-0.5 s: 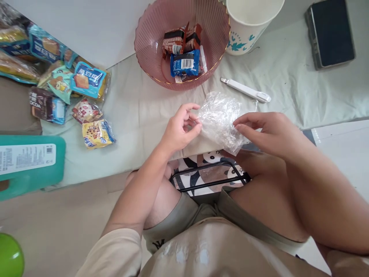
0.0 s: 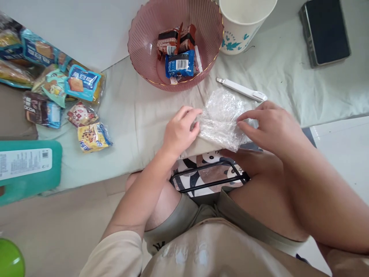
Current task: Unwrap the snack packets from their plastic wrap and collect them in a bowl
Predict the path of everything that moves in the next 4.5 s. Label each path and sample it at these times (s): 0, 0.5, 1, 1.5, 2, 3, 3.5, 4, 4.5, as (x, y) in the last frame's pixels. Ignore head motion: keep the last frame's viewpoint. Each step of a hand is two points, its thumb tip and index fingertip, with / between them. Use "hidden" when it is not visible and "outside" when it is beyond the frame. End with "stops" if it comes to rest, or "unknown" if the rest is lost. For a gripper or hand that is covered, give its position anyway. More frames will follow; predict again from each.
clear plastic wrap: (223, 122) (215, 119) (206, 123) (203, 125) (201, 119) (200, 119) (200, 118) (195, 121) (201, 117)
left hand: (193, 123)/(201, 115) (194, 130)/(207, 127) (193, 125)/(200, 121) (188, 129)/(189, 108) (191, 150)/(195, 140) (180, 119)/(182, 116) (180, 116)/(181, 111) (179, 122)/(183, 122) (194, 139)/(199, 130)
right hand: (243, 122)/(238, 122) (221, 149)/(209, 122) (211, 135)/(203, 119) (213, 145)/(207, 120) (219, 133)/(214, 137) (217, 112)/(217, 98) (212, 119)/(207, 109) (207, 127)/(197, 121) (211, 122)/(206, 121)

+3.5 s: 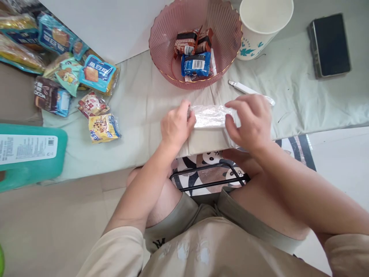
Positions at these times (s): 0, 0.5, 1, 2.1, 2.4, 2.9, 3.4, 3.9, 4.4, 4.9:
clear plastic wrap: (210, 116) (205, 118) (211, 115) (209, 129) (209, 122) (200, 113) outside (257, 11) hidden hidden
left hand: (190, 113)/(191, 108) (189, 118)/(193, 119) (203, 136)/(208, 127) (205, 119)/(206, 120) (201, 119)/(204, 119) (196, 122)/(191, 119) outside outside/(256, 14) (243, 31)/(243, 33) (110, 44)/(111, 37)
right hand: (223, 116)/(217, 108) (216, 125)/(207, 119) (220, 120)/(215, 119) (222, 122)/(221, 125) (218, 120)/(220, 113) (208, 118)/(210, 104) (306, 41)/(304, 42) (326, 18)/(303, 33) (325, 13)/(303, 36) (310, 13)/(284, 53)

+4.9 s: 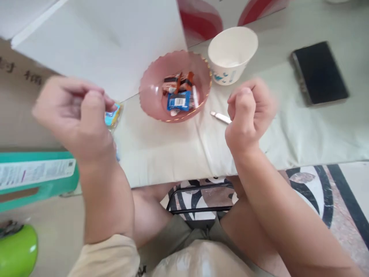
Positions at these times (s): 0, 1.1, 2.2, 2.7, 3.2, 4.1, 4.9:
clear plastic wrap: hidden (152, 145) (166, 148) (164, 144) (161, 147) (172, 150) (173, 147)
yellow snack packet: hidden (152, 147) (158, 145) (153, 142) (159, 150) (183, 158) (172, 151)
blue snack packet: hidden (148, 143) (160, 152) (162, 147) (159, 150) (180, 154) (170, 147)
white utility knife: (223, 118) (226, 128) (181, 154) (208, 142) (214, 133) (219, 135) (219, 135)
left hand: (89, 121)/(91, 116) (137, 145)/(149, 142) (169, 158)/(164, 135) (156, 149)/(154, 134) (159, 149)/(155, 144) (150, 140)/(146, 141) (150, 149)/(152, 150)
right hand: (238, 87)/(230, 112) (223, 135)/(223, 130) (183, 159)/(185, 163) (209, 147)/(207, 145) (214, 136)/(211, 128) (191, 150)/(191, 147) (192, 146)/(189, 142)

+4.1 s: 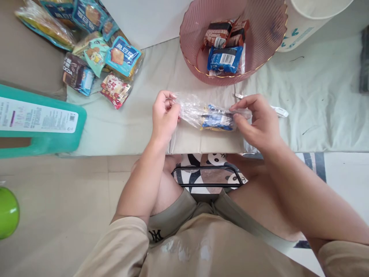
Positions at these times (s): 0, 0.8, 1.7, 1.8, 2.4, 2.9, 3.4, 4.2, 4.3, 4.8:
clear plastic wrap: (203, 115) (206, 111) (202, 137) (202, 137) (189, 132) (191, 134) (193, 132) (192, 123) (189, 124) (201, 123)
yellow snack packet: (217, 125) (206, 116) (204, 125) (204, 125) (204, 125) (194, 118) (195, 119) (203, 117) (204, 116) (227, 104)
blue snack packet: (217, 119) (208, 109) (205, 119) (205, 120) (205, 120) (204, 120) (205, 122) (217, 119) (217, 117) (248, 106)
left hand: (179, 100)/(173, 100) (181, 109)/(182, 111) (185, 147)/(187, 143) (184, 149)/(187, 147) (177, 154)/(176, 151) (183, 170)/(182, 173) (166, 109)/(171, 108) (177, 135)/(184, 132) (177, 130)/(181, 124) (191, 118)/(194, 99)
right hand: (233, 116)/(234, 112) (231, 113)/(227, 108) (232, 146)/(239, 152) (231, 141)/(236, 146) (222, 128)/(218, 107) (206, 133)/(199, 109) (206, 130)/(202, 113) (215, 127)/(212, 111) (215, 124)/(215, 109) (234, 115)/(250, 98)

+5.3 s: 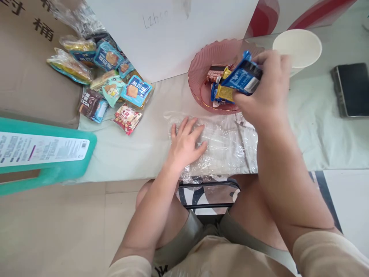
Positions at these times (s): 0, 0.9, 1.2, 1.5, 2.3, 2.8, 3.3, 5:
clear plastic wrap: (216, 146) (216, 146) (216, 146) (210, 144) (208, 148) (212, 147) (215, 144) (209, 145)
blue snack packet: (243, 76) (205, 88) stops
left hand: (203, 142)/(204, 128) (206, 144)/(206, 132) (203, 141)/(204, 129) (198, 146)/(203, 132) (182, 142)/(185, 130) (186, 152)/(190, 139) (188, 147)/(189, 150) (171, 133)/(172, 137)

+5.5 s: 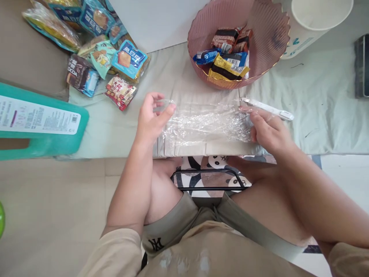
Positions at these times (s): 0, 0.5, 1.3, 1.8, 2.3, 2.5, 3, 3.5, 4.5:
clear plastic wrap: (206, 125) (204, 124) (208, 128) (204, 123) (212, 124) (210, 121) (208, 120) (209, 113) (211, 107)
left hand: (176, 108)/(169, 99) (167, 86)/(168, 89) (214, 106)/(209, 107) (189, 83)/(184, 86) (187, 128)/(182, 130) (184, 111)/(178, 112) (178, 111)/(173, 110) (176, 104)/(171, 106) (182, 86)/(174, 94)
right hand: (247, 109)/(236, 113) (245, 112)/(233, 116) (243, 116)/(230, 115) (240, 117)/(230, 119) (247, 110)/(236, 124) (245, 114)/(242, 124) (244, 117)/(245, 123) (247, 113)/(253, 129) (242, 127)/(259, 97)

